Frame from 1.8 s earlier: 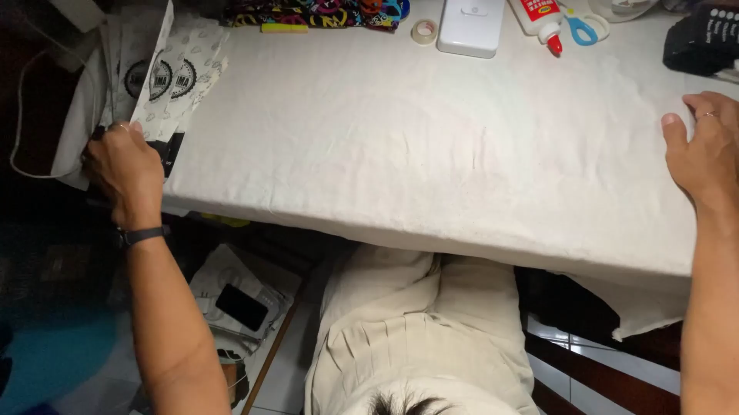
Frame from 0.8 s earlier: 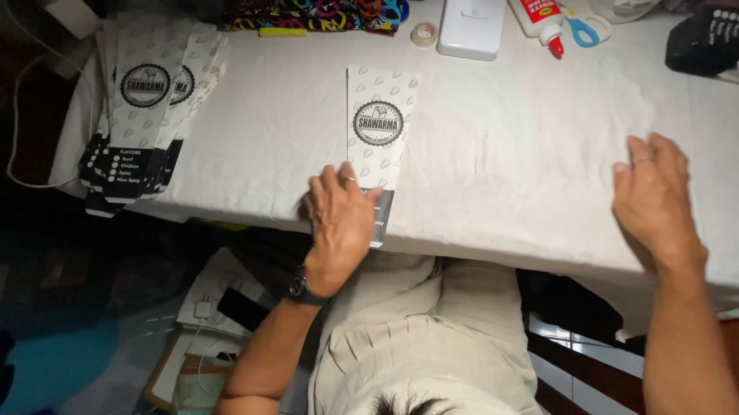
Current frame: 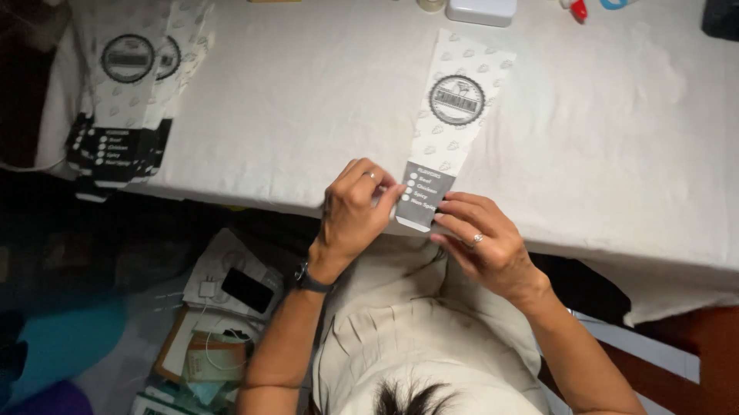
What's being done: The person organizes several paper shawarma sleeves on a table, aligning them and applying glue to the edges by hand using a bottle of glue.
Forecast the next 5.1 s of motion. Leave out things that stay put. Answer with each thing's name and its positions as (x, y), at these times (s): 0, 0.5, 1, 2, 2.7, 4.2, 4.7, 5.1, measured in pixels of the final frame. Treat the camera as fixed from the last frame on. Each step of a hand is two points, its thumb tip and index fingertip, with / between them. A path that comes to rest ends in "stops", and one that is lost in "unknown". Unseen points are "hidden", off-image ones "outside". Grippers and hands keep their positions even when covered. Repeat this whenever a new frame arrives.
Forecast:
paper shawarma sleeve: (447, 127) (449, 122) (458, 124) (489, 120) (487, 119) (603, 136) outside outside
paper shawarma sleeve: hidden hidden (263, 109) (283, 107) (283, 107) (289, 110) (297, 106) (407, 119)
stack of paper shawarma sleeves: (125, 90) (123, 92) (175, 93) (172, 84) stops
left hand: (404, 186)/(389, 189) (136, 90)/(74, 83) (306, 117)/(239, 85) (477, 217)/(470, 216) (468, 216)/(458, 219) (305, 149)/(267, 122) (295, 140)/(262, 113) (368, 152)/(357, 149)
right hand: (432, 233)/(434, 219) (451, 220)/(440, 213) (506, 213)/(498, 201) (492, 222)/(491, 226) (486, 216)/(493, 220) (632, 194)/(647, 175) outside outside

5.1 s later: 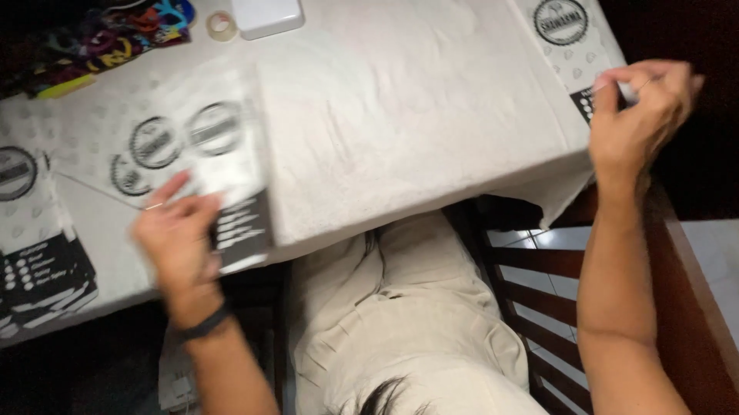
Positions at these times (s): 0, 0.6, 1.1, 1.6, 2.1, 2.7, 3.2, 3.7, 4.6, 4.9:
paper shawarma sleeve: (570, 46) (572, 43) (572, 43) (572, 43) (572, 43) (572, 43) (572, 43) (572, 43) (586, 46) (588, 47)
paper shawarma sleeve: (224, 156) (393, 93) (442, 77) (449, 75) (455, 72) (454, 73) (452, 73) (492, 62) (540, 54) (543, 52)
paper shawarma sleeve: hidden (354, 122) (307, 105) (364, 114) (365, 105) stops
paper shawarma sleeve: (171, 161) (241, 166) stops
left hand: (221, 198)/(206, 200) (361, 156)/(341, 149) (304, 137)/(292, 130) (367, 143)/(338, 117) (473, 174)/(466, 168) (462, 167)/(458, 169) (458, 168)/(459, 146) (501, 155)/(503, 139) (540, 146)/(548, 125) (539, 141)/(551, 123)
right hand: (599, 85)/(605, 76) (412, 136)/(426, 123) (420, 123)/(424, 114) (441, 120)/(439, 118) (484, 170)/(485, 167) (481, 161)/(490, 161) (476, 142)/(493, 119) (532, 119)/(542, 102) (616, 81)/(619, 82) (613, 81)/(624, 80)

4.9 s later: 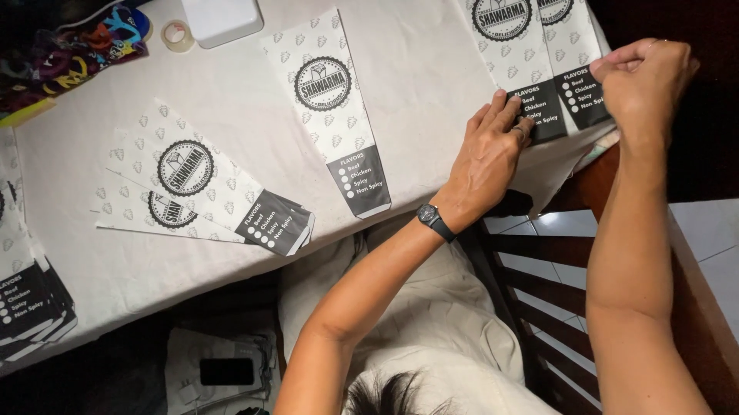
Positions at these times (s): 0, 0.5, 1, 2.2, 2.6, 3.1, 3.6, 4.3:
paper shawarma sleeve: (335, 111) (335, 111) (336, 103) (454, 64) (456, 64) (456, 62) (461, 60) (467, 59)
left hand: (517, 137)/(529, 118) (424, 161)/(427, 142) (356, 167)/(329, 139) (484, 164)/(482, 156) (483, 159)/(479, 160) (471, 157)/(481, 138) (476, 155)/(484, 133) (479, 165)/(484, 129)
right hand: (594, 66)/(605, 65) (523, 96)/(523, 101) (365, 155)/(378, 147) (493, 165)/(494, 148) (499, 154)/(504, 151) (514, 145)/(504, 142) (522, 137)/(527, 120) (497, 149)/(491, 144)

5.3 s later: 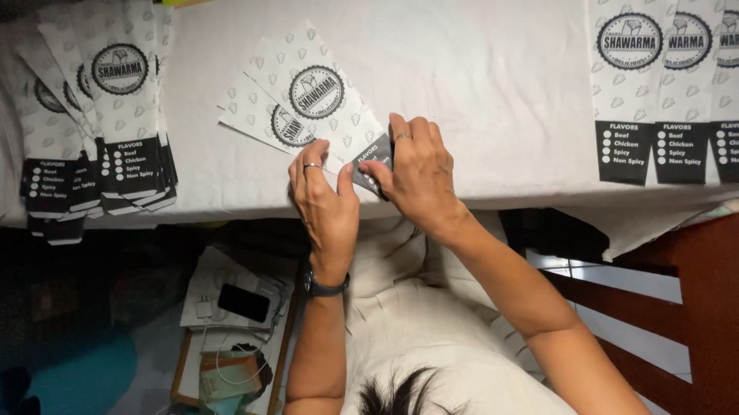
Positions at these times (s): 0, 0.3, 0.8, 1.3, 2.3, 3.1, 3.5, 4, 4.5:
paper shawarma sleeve: (335, 115) (341, 108) (362, 99) (413, 99) (561, 76) (574, 78) (571, 78) stops
paper shawarma sleeve: (304, 135) (304, 135) (322, 124) (337, 129) stops
left hand: (349, 166)/(327, 143) (352, 162)/(337, 136) (361, 146)/(350, 120) (366, 123)/(327, 86) (549, 154)/(553, 134) (576, 187)/(573, 179) (576, 180)/(569, 183) (548, 178)/(569, 170) (347, 169)/(338, 151)
right hand: (362, 163)/(395, 119) (393, 145)/(403, 140) (428, 143)/(449, 121) (468, 134)/(472, 131) (590, 139)/(597, 134) (588, 188)/(594, 177) (592, 176)/(595, 176) (588, 170)/(589, 159) (396, 207)/(400, 176)

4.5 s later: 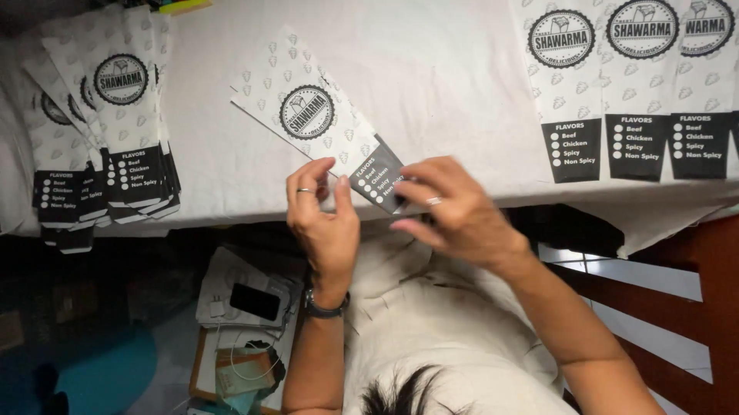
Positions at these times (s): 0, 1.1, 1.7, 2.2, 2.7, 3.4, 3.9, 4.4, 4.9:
paper shawarma sleeve: (327, 131) (440, 90) (515, 72) (515, 78) (514, 80) (515, 82) stops
paper shawarma sleeve: hidden (336, 123) (336, 123) (336, 123) (336, 123) (336, 122) (456, 83) (470, 82) (469, 87)
left hand: (343, 178)/(333, 161) (464, 106)/(441, 95) (514, 84)/(477, 29) (525, 197)/(525, 176) (524, 187)/(515, 183) (405, 176)/(383, 146) (478, 162)/(484, 125) (491, 170)/(491, 142) (473, 201)/(471, 184)
right hand: (393, 216)/(395, 185) (542, 211)/(526, 189) (566, 168)/(563, 164) (531, 188)/(533, 177) (532, 183)/(538, 184) (542, 178)/(530, 176) (551, 190)/(526, 175) (548, 182)/(529, 167) (484, 195)/(484, 187)

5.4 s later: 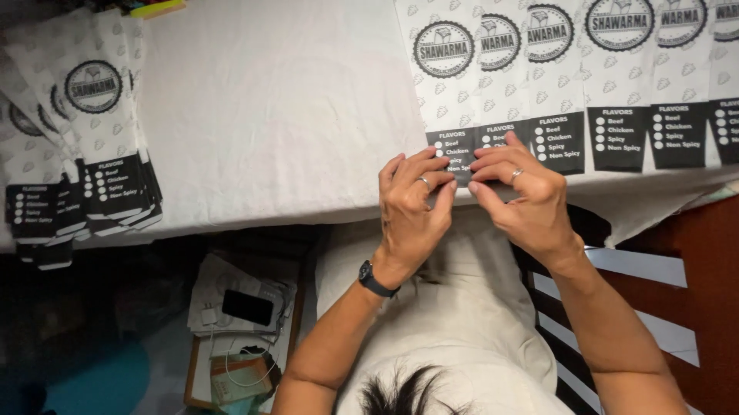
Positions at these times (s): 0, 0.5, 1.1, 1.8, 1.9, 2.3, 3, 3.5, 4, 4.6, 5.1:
paper shawarma sleeve: (102, 115) (102, 115) (312, 93) (390, 83) (391, 82) (387, 85) stops
paper shawarma sleeve: hidden hidden (165, 103) (165, 103) (165, 103) (165, 103) (165, 103) (165, 103) (318, 92) (346, 87) (339, 90)
left hand: (454, 181)/(452, 179) (230, 151)/(219, 127) (358, 158)/(308, 126) (400, 187)/(403, 172) (407, 194)/(404, 179) (410, 197)/(406, 182) (407, 184)/(404, 181) (272, 164)/(270, 141) (367, 171)/(331, 143) (372, 170)/(367, 143) (359, 200)/(355, 186)
right hand: (469, 180)/(476, 182) (474, 181)/(468, 179) (475, 183)/(465, 178) (479, 182)/(463, 173) (476, 181)/(461, 171) (415, 190)/(414, 184) (407, 182)/(420, 178) (422, 181)/(418, 179) (421, 184)/(416, 180) (422, 181)/(412, 177) (363, 196)/(367, 189)

